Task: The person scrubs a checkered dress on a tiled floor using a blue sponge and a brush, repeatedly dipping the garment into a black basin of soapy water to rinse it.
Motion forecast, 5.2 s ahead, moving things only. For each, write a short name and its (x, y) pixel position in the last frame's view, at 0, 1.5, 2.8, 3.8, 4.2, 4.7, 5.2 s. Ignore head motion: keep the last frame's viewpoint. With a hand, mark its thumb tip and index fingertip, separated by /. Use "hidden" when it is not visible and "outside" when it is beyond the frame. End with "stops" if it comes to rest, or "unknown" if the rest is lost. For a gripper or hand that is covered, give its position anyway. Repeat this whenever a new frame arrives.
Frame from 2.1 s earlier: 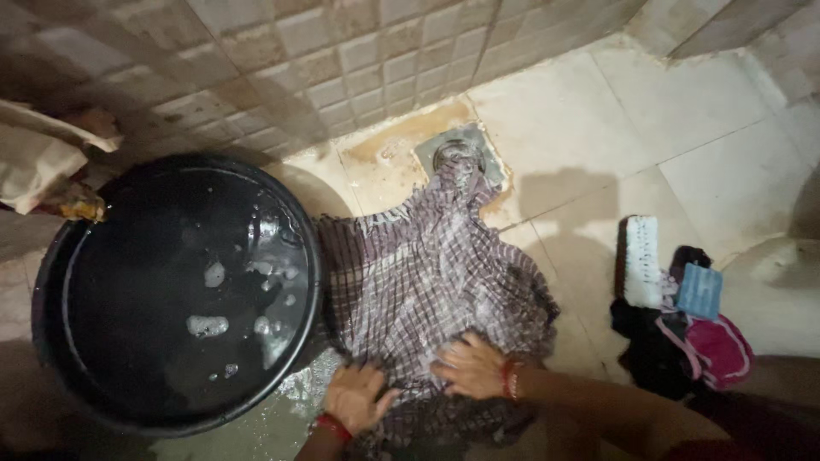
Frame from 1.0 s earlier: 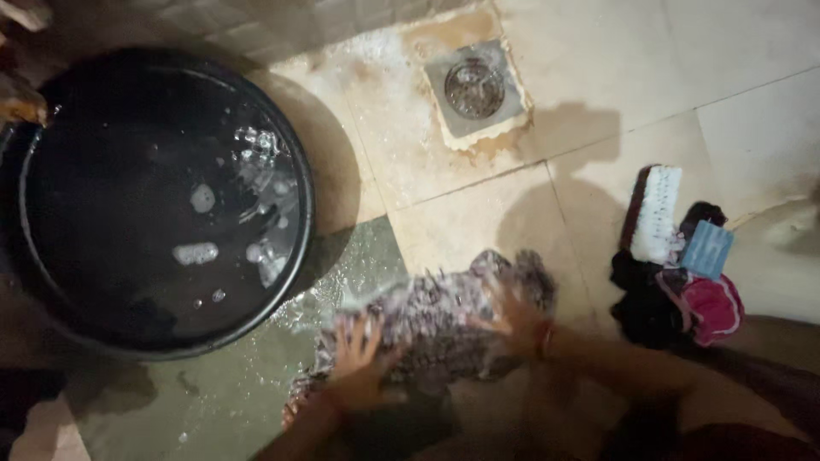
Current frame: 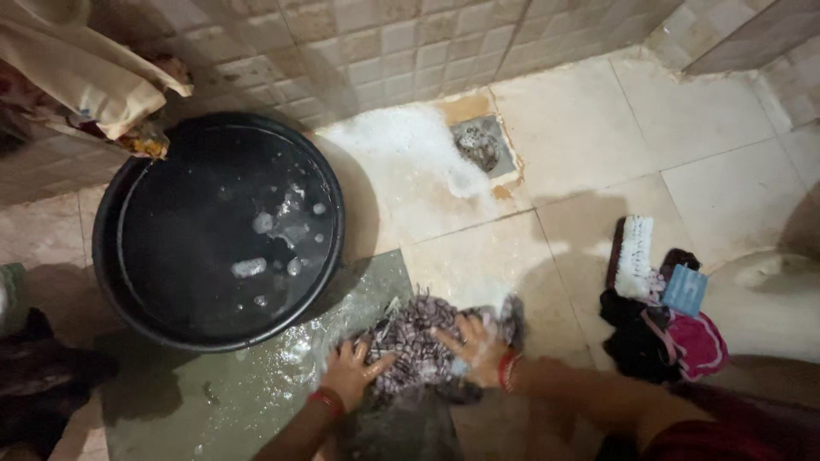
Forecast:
purple and white checkered cloth: (416, 348) (440, 184) (428, 180) (434, 185) (433, 183) (423, 189) (420, 187)
brown scrub brush with white bristles: (630, 256) (630, 256) (490, 222) (505, 202) (500, 198) (478, 183) (463, 198)
left hand: (371, 381)/(389, 351) (418, 293)/(420, 283) (409, 259)/(411, 234) (398, 241)/(395, 219) (451, 309)/(455, 300) (447, 388)/(446, 340) (445, 385)/(441, 339)
right hand: (454, 375)/(430, 327) (455, 274)/(448, 261) (484, 231)/(488, 205) (485, 213)/(501, 174) (481, 213)/(497, 172) (446, 205)/(475, 205) (435, 223)/(451, 208)

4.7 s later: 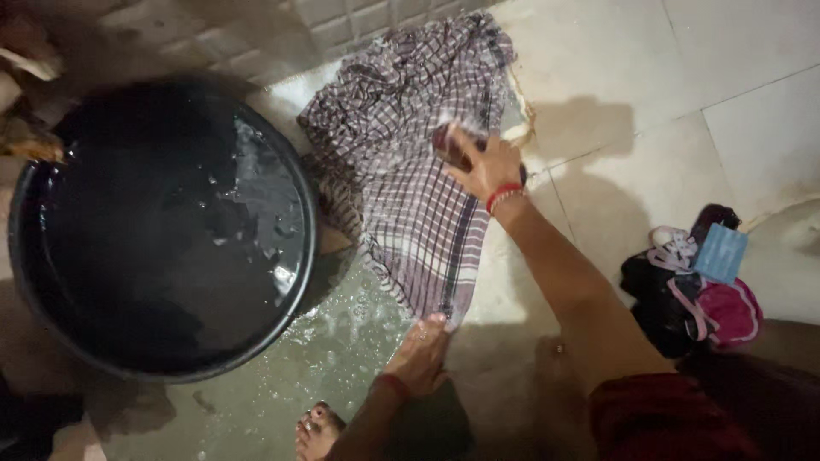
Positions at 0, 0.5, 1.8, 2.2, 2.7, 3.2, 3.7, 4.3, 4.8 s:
purple and white checkered cloth: (413, 160) (409, 157) (418, 161) (412, 174) (416, 163) (426, 187) (416, 185) (424, 184) (426, 177)
brown scrub brush with white bristles: (474, 156) (456, 176) (423, 146) (446, 140) (475, 171) (483, 180) (443, 209) (427, 227) (388, 322)
left hand: (451, 375)/(447, 325) (449, 369)/(443, 322) (448, 364)/(445, 319) (442, 323)/(441, 310) (476, 266)/(470, 256) (423, 357)/(423, 349) (420, 374)/(414, 333) stops
right hand: (439, 182)/(472, 177) (427, 203)/(445, 182) (394, 181)/(415, 156) (422, 165)/(431, 132) (455, 190)/(455, 147) (458, 191)/(461, 149) (420, 227)/(431, 204) (397, 241)/(420, 218) (399, 235)/(385, 244)

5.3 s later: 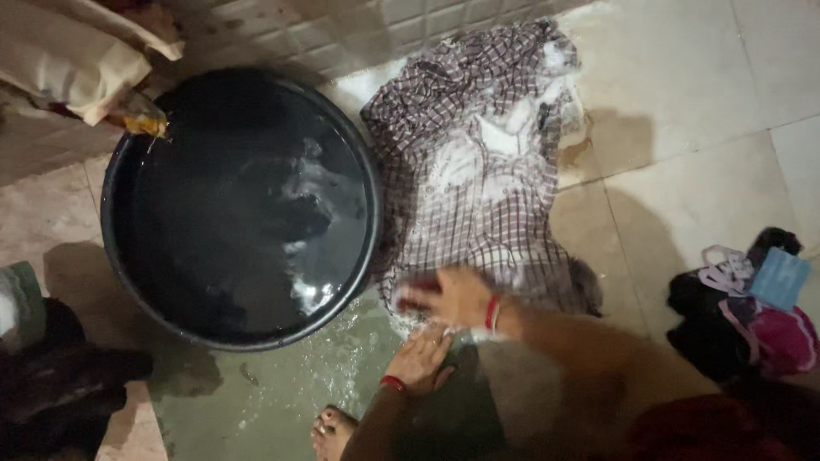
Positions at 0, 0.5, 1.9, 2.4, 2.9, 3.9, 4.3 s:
purple and white checkered cloth: (474, 173) (473, 179) (470, 186) (477, 194) (476, 170) (472, 177) (478, 170)
brown scrub brush with white bristles: (436, 297) (439, 258) (534, 192) (547, 252) (460, 279) (549, 232) (459, 294)
left hand: (446, 376)/(445, 340) (447, 375)/(448, 336) (450, 332)/(465, 320) (454, 290)/(458, 262) (431, 340)/(431, 314) (431, 333)/(432, 302) (430, 332)/(430, 303)
right hand: (416, 304)/(414, 285) (425, 247)/(441, 240) (517, 208)/(513, 170) (526, 259)/(548, 260) (460, 267)/(446, 234) (520, 240)/(531, 215) (457, 301)/(462, 269)

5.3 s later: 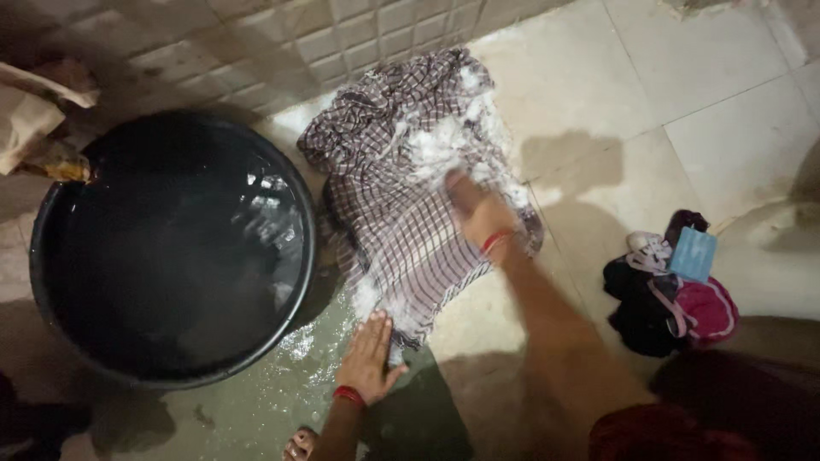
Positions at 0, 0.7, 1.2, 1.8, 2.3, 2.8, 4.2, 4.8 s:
brown scrub brush with white bristles: (474, 205) (508, 231) (423, 287) (452, 191) (422, 225) (388, 282) (422, 275) (422, 184)
left hand: (404, 361)/(389, 316) (450, 356)/(450, 337) (387, 349)/(396, 318) (392, 359)/(395, 325) (394, 358)/(397, 325) (393, 349)/(396, 318) stops
right hand: (451, 205)/(445, 177) (498, 252)/(505, 201) (402, 289)/(400, 265) (432, 210)/(435, 176) (401, 236)/(405, 217) (375, 274)/(356, 257) (406, 284)/(389, 253) (411, 212)/(407, 183)

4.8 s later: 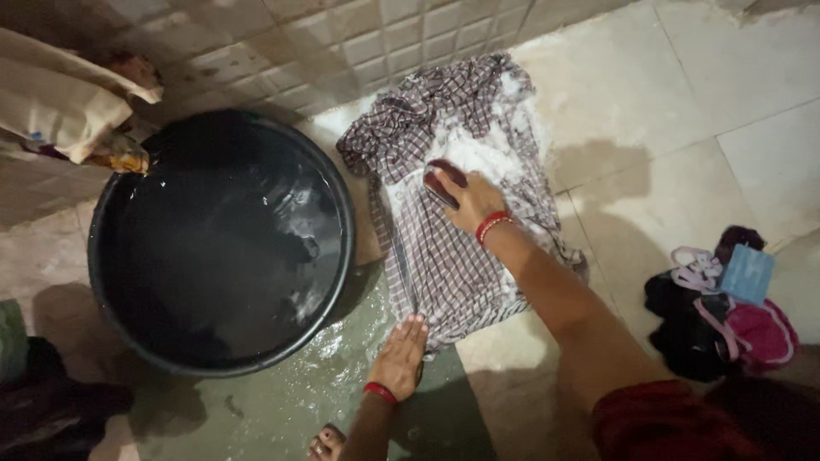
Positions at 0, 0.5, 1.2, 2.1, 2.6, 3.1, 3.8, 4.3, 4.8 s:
purple and white checkered cloth: (459, 202) (460, 192) (442, 210) (436, 217) (445, 208) (440, 203) (436, 214) (440, 214) (438, 207)
brown scrub brush with white bristles: (459, 192) (471, 191) (478, 203) (463, 253) (418, 282) (420, 230) (418, 219) (423, 265) (417, 294)
left hand: (413, 357)/(422, 323) (435, 327)/(441, 314) (403, 351)/(388, 305) (379, 370)/(379, 362) (379, 311)/(362, 290) (375, 316)/(363, 317) (372, 312)/(362, 311) (374, 311)/(362, 300) (370, 310)/(358, 303)
right hand: (445, 219)/(443, 191) (458, 212)/(452, 170) (467, 224)/(459, 181) (455, 264)/(452, 217) (401, 274)/(406, 256) (402, 233)/(406, 222) (413, 244)/(429, 231) (413, 246)/(408, 216) (405, 273)/(418, 269)

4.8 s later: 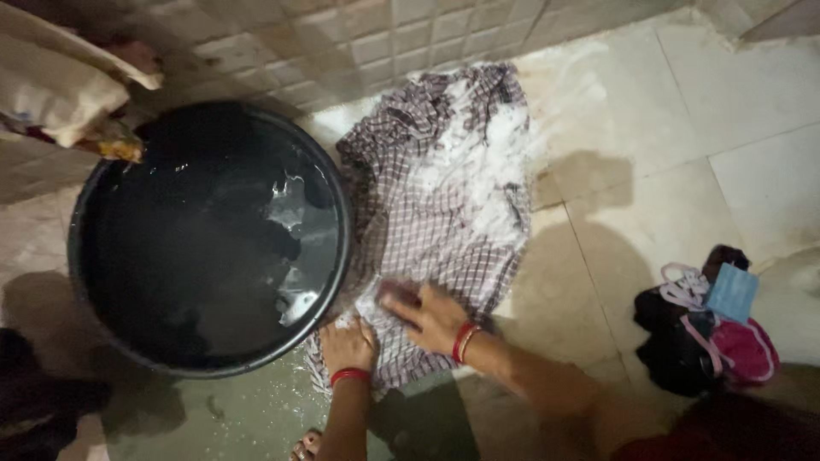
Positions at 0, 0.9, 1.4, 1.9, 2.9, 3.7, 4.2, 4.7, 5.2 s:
purple and white checkered cloth: (436, 220) (428, 235) (426, 228) (428, 243) (425, 232) (419, 227) (426, 232) stops
brown scrub brush with white bristles: (413, 307) (487, 222) (446, 308) (454, 309) (442, 319) (465, 304) (450, 301) (442, 288) (456, 275)
left hand: (364, 321)/(352, 314) (471, 346)/(474, 309) (433, 370)/(424, 346) (434, 388)/(422, 376) (432, 383)/(423, 365) (467, 371)/(458, 362) (473, 378)/(462, 362) stops
right hand: (402, 286)/(414, 282) (476, 241)/(468, 206) (437, 334)/(414, 308) (437, 284)/(425, 261) (418, 316)/(422, 313) (452, 336)/(436, 291) (424, 322)/(420, 278) (427, 327)/(404, 284) (439, 307)/(428, 272)

